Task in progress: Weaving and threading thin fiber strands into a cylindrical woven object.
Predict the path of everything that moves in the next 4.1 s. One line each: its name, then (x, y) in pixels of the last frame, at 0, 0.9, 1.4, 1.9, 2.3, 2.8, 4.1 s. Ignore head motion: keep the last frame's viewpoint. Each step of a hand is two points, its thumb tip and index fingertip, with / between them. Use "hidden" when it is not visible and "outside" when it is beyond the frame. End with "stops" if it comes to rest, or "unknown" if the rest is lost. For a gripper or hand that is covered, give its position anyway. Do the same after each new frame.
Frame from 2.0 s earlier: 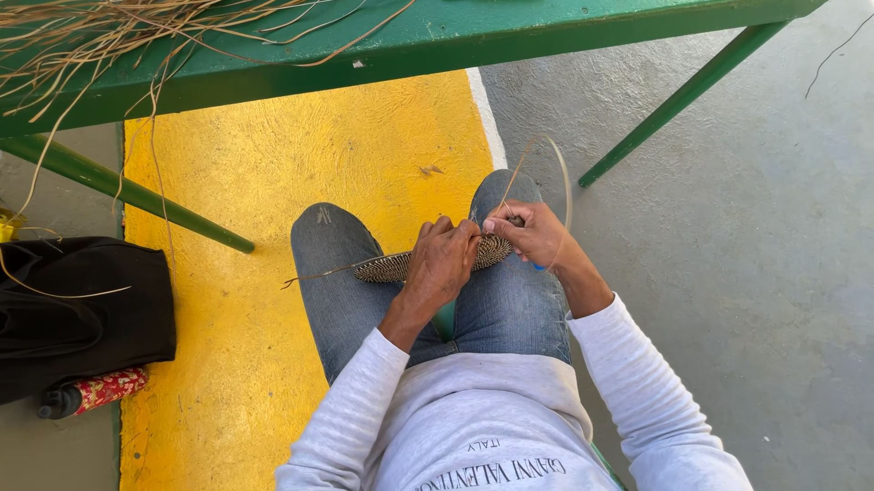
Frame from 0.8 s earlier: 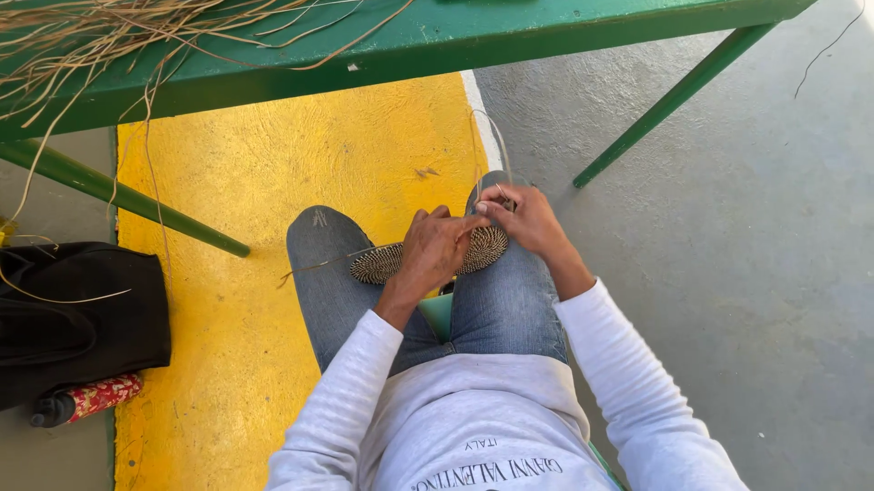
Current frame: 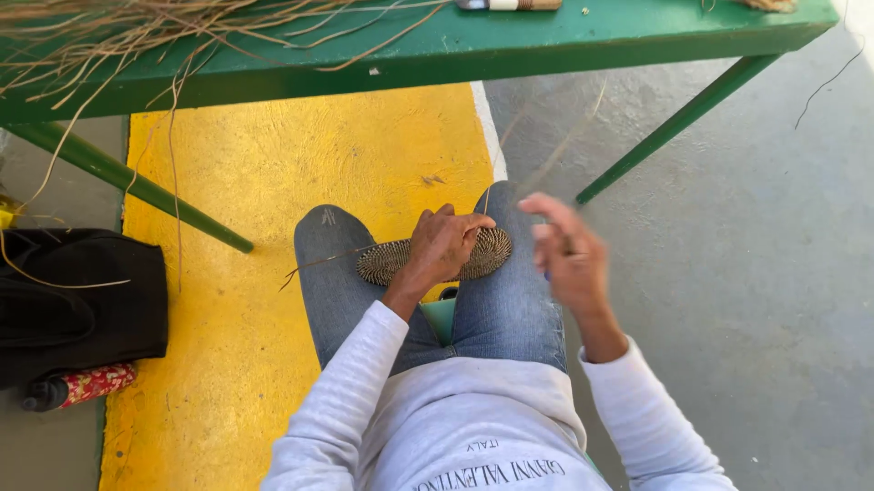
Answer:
long thin fiber strand: (580, 125) (492, 147) (482, 179) (448, 190) (449, 192) (653, 327) (525, 230)
blue-handled awl: (557, 259) (523, 241) (505, 204) (506, 246) (523, 256) hidden (506, 220)
left hand: (480, 229)/(492, 222) (474, 228)/(471, 222) (471, 236)/(474, 226) (469, 229)/(483, 218) (471, 229)/(482, 217) (471, 228)/(484, 215) (467, 244)/(461, 240)
right hand: (540, 229)/(536, 205) (504, 221)/(498, 200) (484, 208)/(486, 206) (490, 232)/(493, 221) (495, 241)/(497, 236) (699, 270)/(655, 251) (478, 215)/(475, 217)

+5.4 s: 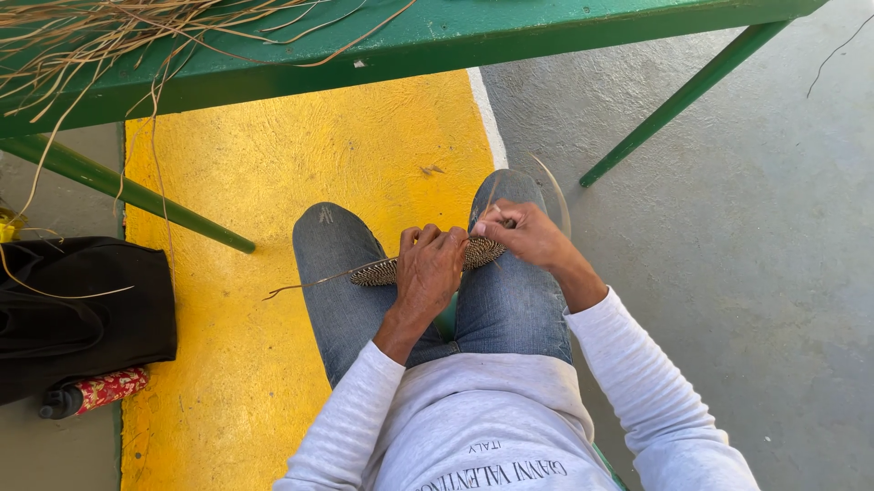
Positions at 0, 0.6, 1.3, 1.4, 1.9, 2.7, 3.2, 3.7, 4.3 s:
long thin fiber strand: (549, 175) (514, 164) (459, 164) (460, 173) (515, 132) (488, 127) (461, 169) (648, 283) (479, 280)
blue-handled awl: (508, 222) (504, 220) (503, 250) (505, 251) (514, 250) (500, 189) (492, 243) (728, 310) hidden
left hand: (469, 244)/(467, 237) (473, 237)/(470, 230) (460, 232)/(478, 214) (463, 232)/(479, 214) (465, 231)/(478, 218) (467, 237)/(476, 221) (461, 227)/(474, 214) (462, 226)/(474, 212) (466, 248)/(466, 225)
right hand: (480, 226)/(478, 231) (482, 215)/(484, 217) (487, 237)/(481, 224) (483, 237)/(478, 226) (499, 233)/(493, 206) (482, 161)/(481, 161) (475, 234)/(477, 223) (803, 328)/(775, 303) (480, 213)/(477, 207)

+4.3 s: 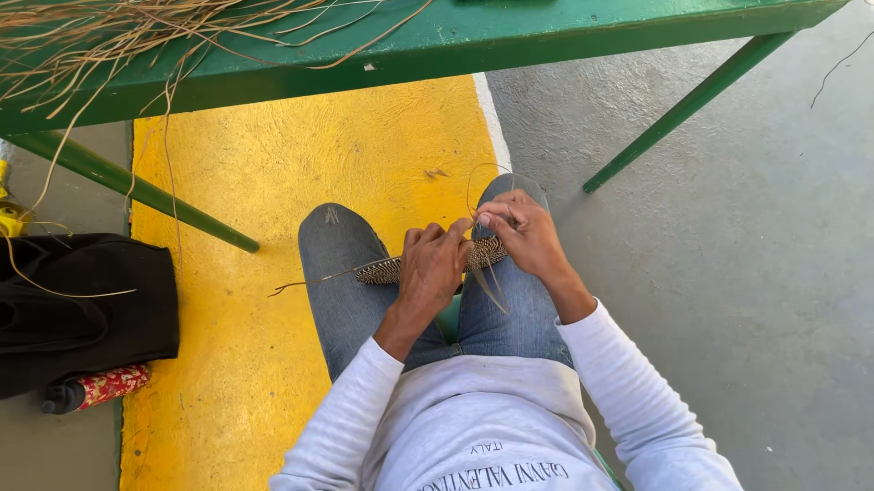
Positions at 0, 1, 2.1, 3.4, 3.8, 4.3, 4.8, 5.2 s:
oval woven fiber piece: (432, 263) (429, 261) (424, 282) (434, 262) stops
long thin fiber strand: (485, 280) (500, 260) (526, 233) (497, 199) (466, 179) (556, 172) (532, 148) (625, 134)
blue-handled awl: hidden hidden hidden hidden (513, 205) (543, 253) (521, 254) (585, 259)
left hand: (472, 248)/(472, 224) (473, 246)/(470, 238) (469, 278)/(463, 270) (467, 246)/(478, 232) (468, 246)/(490, 227) (468, 241)/(485, 225) (469, 243)/(484, 226) (465, 244)/(479, 229)
right hand: (486, 213)/(484, 207) (481, 232)/(478, 228) (505, 272)/(493, 263) (489, 218)/(491, 217) (486, 217)/(488, 211) (505, 243)/(506, 235) (493, 241)/(488, 234) (576, 224)/(566, 207)

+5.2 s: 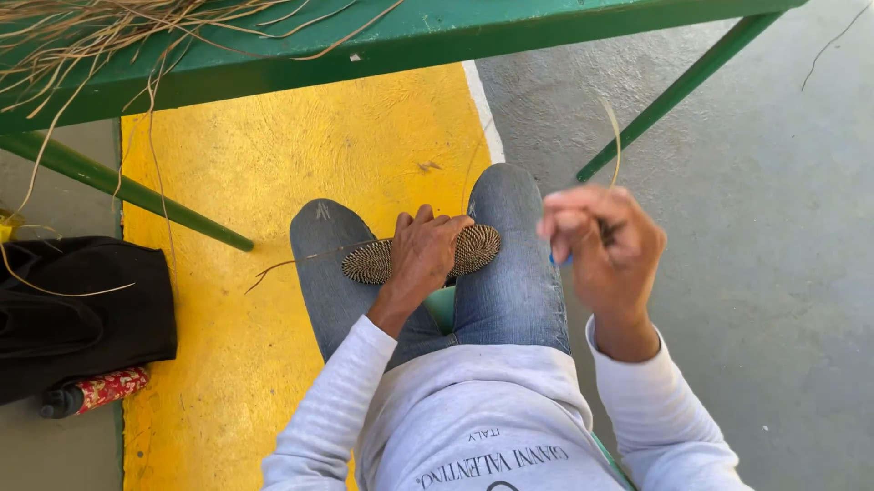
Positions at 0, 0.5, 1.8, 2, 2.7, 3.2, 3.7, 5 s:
long thin fiber strand: (612, 123) (527, 106) (507, 228) (452, 211) (482, 230) (498, 246) (491, 239) (496, 238)
blue-handled awl: (574, 250) (504, 237) (553, 239) (627, 289) hidden hidden hidden hidden
left hand: (457, 238)/(471, 222) (463, 231)/(462, 222) (455, 226)/(468, 215) (459, 231)/(474, 220) (458, 246)/(457, 234) (456, 251)/(460, 230) (455, 251)/(459, 231) (458, 254)/(457, 240)
right hand: (564, 215)/(554, 198) (482, 230)/(483, 221) (532, 235)/(526, 226) (701, 270)/(711, 239) (465, 220)/(462, 214) (466, 226)/(467, 221) (465, 226)/(466, 221) (464, 238)/(461, 227)

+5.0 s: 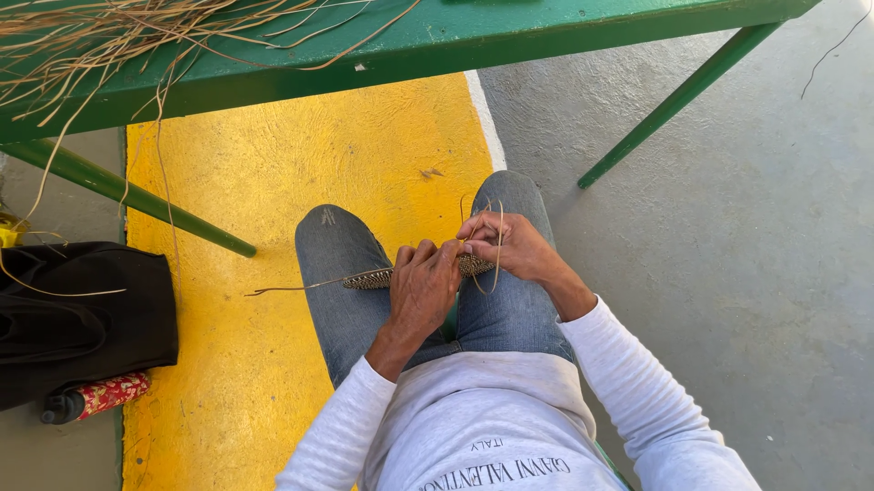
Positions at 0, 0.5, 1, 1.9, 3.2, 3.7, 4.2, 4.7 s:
oval woven fiber piece: (421, 271) (423, 272) (422, 272) (422, 267) (424, 256) (424, 260) (426, 264) (437, 292)
long thin fiber strand: (498, 245) (487, 244) (476, 244) (489, 206) (454, 167) (534, 163) (585, 101) (599, 235)
blue-handled awl: hidden hidden hidden hidden (506, 250) (539, 255) (591, 264) hidden
left hand: (461, 262)/(460, 248) (463, 262)/(461, 250) (465, 260)/(463, 252) (466, 252)/(464, 245) (456, 235)/(469, 223) (458, 240)/(474, 226) (459, 248)/(472, 222) (461, 291)/(457, 272)
right hand: (467, 246)/(464, 235) (468, 247)/(465, 233) (467, 246)/(462, 227) (481, 236)/(483, 228) (476, 244)/(478, 222) (491, 227)/(484, 216) (612, 214)/(606, 199) (502, 271)/(493, 260)

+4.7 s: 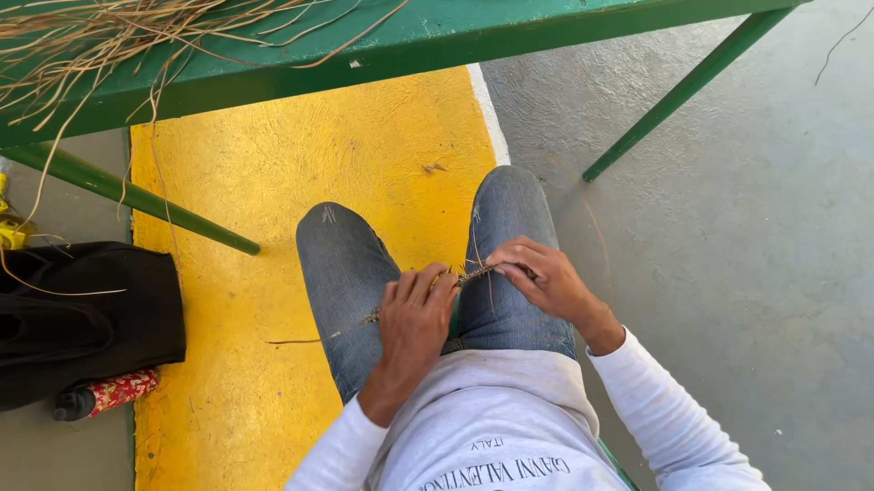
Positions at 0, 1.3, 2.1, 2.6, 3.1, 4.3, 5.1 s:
oval woven fiber piece: (434, 291) (426, 292) (434, 278) (433, 274) (422, 261) (428, 280) (431, 253)
long thin fiber strand: (598, 232) (604, 263) (591, 245) (505, 120) (466, 171) (534, 155) (513, 98)
left hand: (459, 290)/(455, 271) (453, 297)/(431, 296) (462, 271)/(460, 264) (461, 258)/(463, 251) (443, 237)/(460, 220) (465, 267)/(457, 260) (452, 233)/(441, 229)
right hand: (500, 268)/(491, 258) (495, 283)/(475, 277) (488, 266)/(481, 244) (482, 237)/(478, 232) (466, 220)/(466, 210) (467, 226)/(479, 236) (502, 259)/(508, 220)

